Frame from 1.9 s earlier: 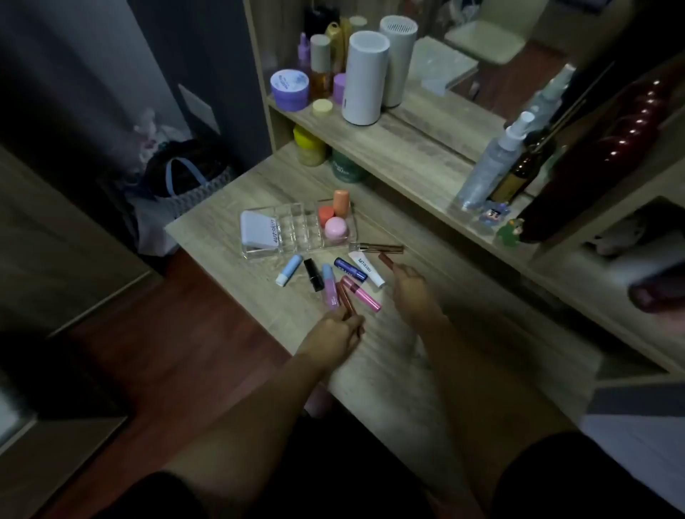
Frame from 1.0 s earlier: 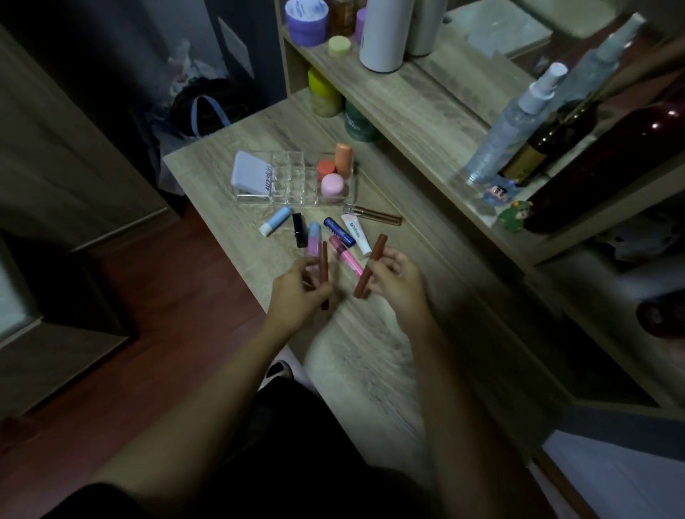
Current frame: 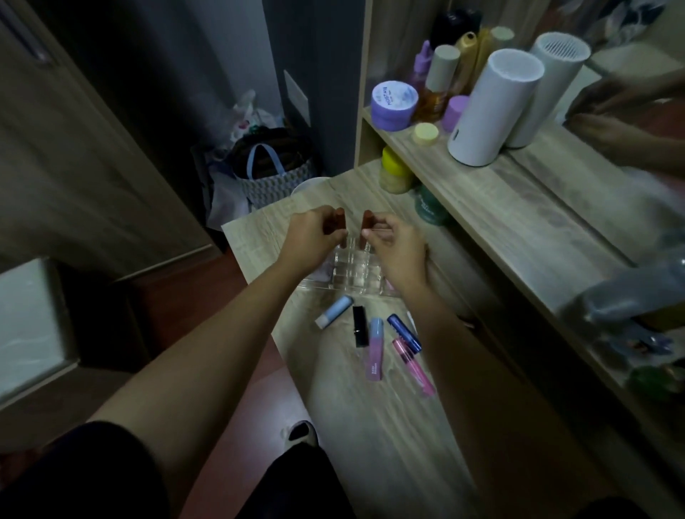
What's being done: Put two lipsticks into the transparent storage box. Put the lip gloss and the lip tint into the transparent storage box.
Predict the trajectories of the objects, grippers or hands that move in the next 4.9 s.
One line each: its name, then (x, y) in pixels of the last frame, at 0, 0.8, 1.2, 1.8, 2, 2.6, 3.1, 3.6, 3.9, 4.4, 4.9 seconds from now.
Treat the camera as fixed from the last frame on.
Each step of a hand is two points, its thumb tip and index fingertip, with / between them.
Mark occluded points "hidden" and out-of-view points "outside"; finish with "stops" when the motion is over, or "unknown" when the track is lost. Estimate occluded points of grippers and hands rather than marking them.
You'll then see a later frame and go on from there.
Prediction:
blue and pink lip tint: (376, 348) (376, 348) (376, 348) (385, 348) (377, 338) (328, 248) (340, 249) stops
lip gloss with shiny metallic cap: (435, 315) (435, 315) (435, 315) (432, 315) (443, 305) (397, 230) (380, 237) stops
pink lip gloss: (413, 366) (413, 366) (413, 366) (413, 366) (413, 366) (413, 366) (413, 366) (413, 366) (413, 366) (394, 355) (371, 333)
white cosmetic tube: (426, 340) (426, 340) (426, 340) (426, 340) (426, 340) (426, 340) (426, 340) (426, 340) (426, 340) (424, 341) (435, 325)
left hand: (343, 232)/(337, 223) (343, 250)/(333, 226) (363, 315)/(360, 309) (394, 361)/(378, 350) (388, 349)/(369, 337) (342, 256)/(328, 249) (345, 259)/(334, 254) (353, 275)/(338, 267) (402, 359)/(402, 353) (403, 382)/(402, 372) (392, 353)/(381, 339)
right hand: (365, 234)/(366, 220) (388, 253)/(390, 231) (444, 302)/(439, 287) (445, 329)/(442, 319) (442, 317)/(441, 300) (393, 243)/(396, 230) (382, 248)/(382, 231) (399, 272)/(399, 254) (436, 329)/(430, 319) (427, 334)/(432, 321) (440, 322)/(436, 310)

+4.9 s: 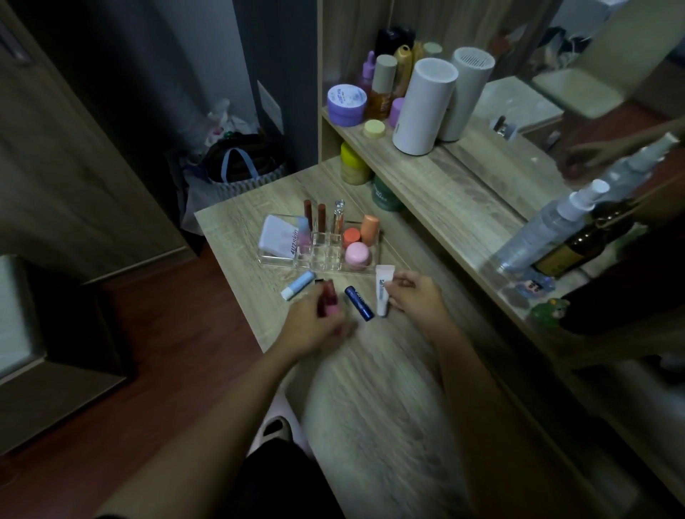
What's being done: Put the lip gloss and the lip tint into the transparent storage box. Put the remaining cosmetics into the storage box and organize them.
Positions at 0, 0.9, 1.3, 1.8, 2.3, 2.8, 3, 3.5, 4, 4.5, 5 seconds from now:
pink lip gloss: (330, 299) (317, 234) stops
white cosmetic tube: (383, 289) (333, 235) stops
light blue lip balm: (298, 285) (298, 285) (298, 285) (298, 285) (298, 289) (293, 238) (300, 243) stops
dark blue Nivea lip balm: (359, 303) (359, 303) (359, 303) (359, 303) (359, 306) (320, 245) (319, 245) stops
black lipstick: (321, 295) (321, 295) (321, 295) (321, 295) (321, 295) (321, 295) (321, 295) (321, 295) (330, 275) (332, 248) (333, 252)
left hand: (346, 311)/(337, 301) (318, 232)/(317, 221) (317, 231)/(310, 223) (295, 276)/(288, 278) (297, 299)/(292, 286) (299, 247)/(295, 238) (302, 242)/(298, 241) (293, 262)/(288, 251) (304, 302)/(300, 280) (314, 310)/(305, 280) (315, 309)/(307, 279)
right hand: (387, 286)/(385, 277) (343, 235)/(340, 225) (344, 238)/(340, 228) (358, 271)/(359, 259) (354, 307)/(362, 297) (318, 255)/(324, 239) (317, 254)/(322, 237) (322, 269)/(328, 252) (331, 273)/(337, 256) (338, 257)/(342, 239) (337, 257)/(341, 238)

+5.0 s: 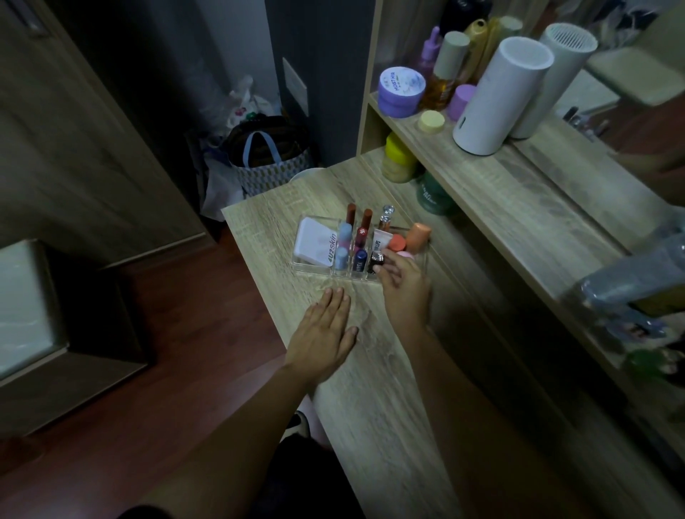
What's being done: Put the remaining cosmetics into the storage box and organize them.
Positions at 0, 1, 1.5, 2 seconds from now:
slim brown lipstick: (351, 215) (351, 215) (352, 218) (400, 254)
slim brown lipstick: (367, 218) (367, 218) (368, 222) (416, 263)
blue and pink lip tint: (345, 233) (345, 233) (345, 237) (387, 270)
lip gloss with shiny metallic cap: (385, 217) (385, 217) (387, 221) (436, 269)
pink lip gloss: (361, 237) (361, 237) (361, 241) (403, 279)
white cosmetic tube: (381, 241) (381, 241) (381, 246) (423, 292)
light blue lip balm: (341, 258) (341, 258) (342, 260) (377, 295)
dark blue Nivea lip balm: (360, 259) (360, 259) (360, 263) (396, 302)
black lipstick: (377, 262) (376, 262) (375, 267) (410, 309)
transparent storage box: (360, 249) (359, 252) (360, 255) (396, 292)
left hand: (354, 325)/(345, 290) (332, 282)/(298, 250) (330, 274)/(313, 232) (360, 302)/(355, 249)
right hand: (381, 269)/(387, 247) (378, 292)/(421, 248) (387, 290)/(422, 250) (415, 337)/(467, 307)

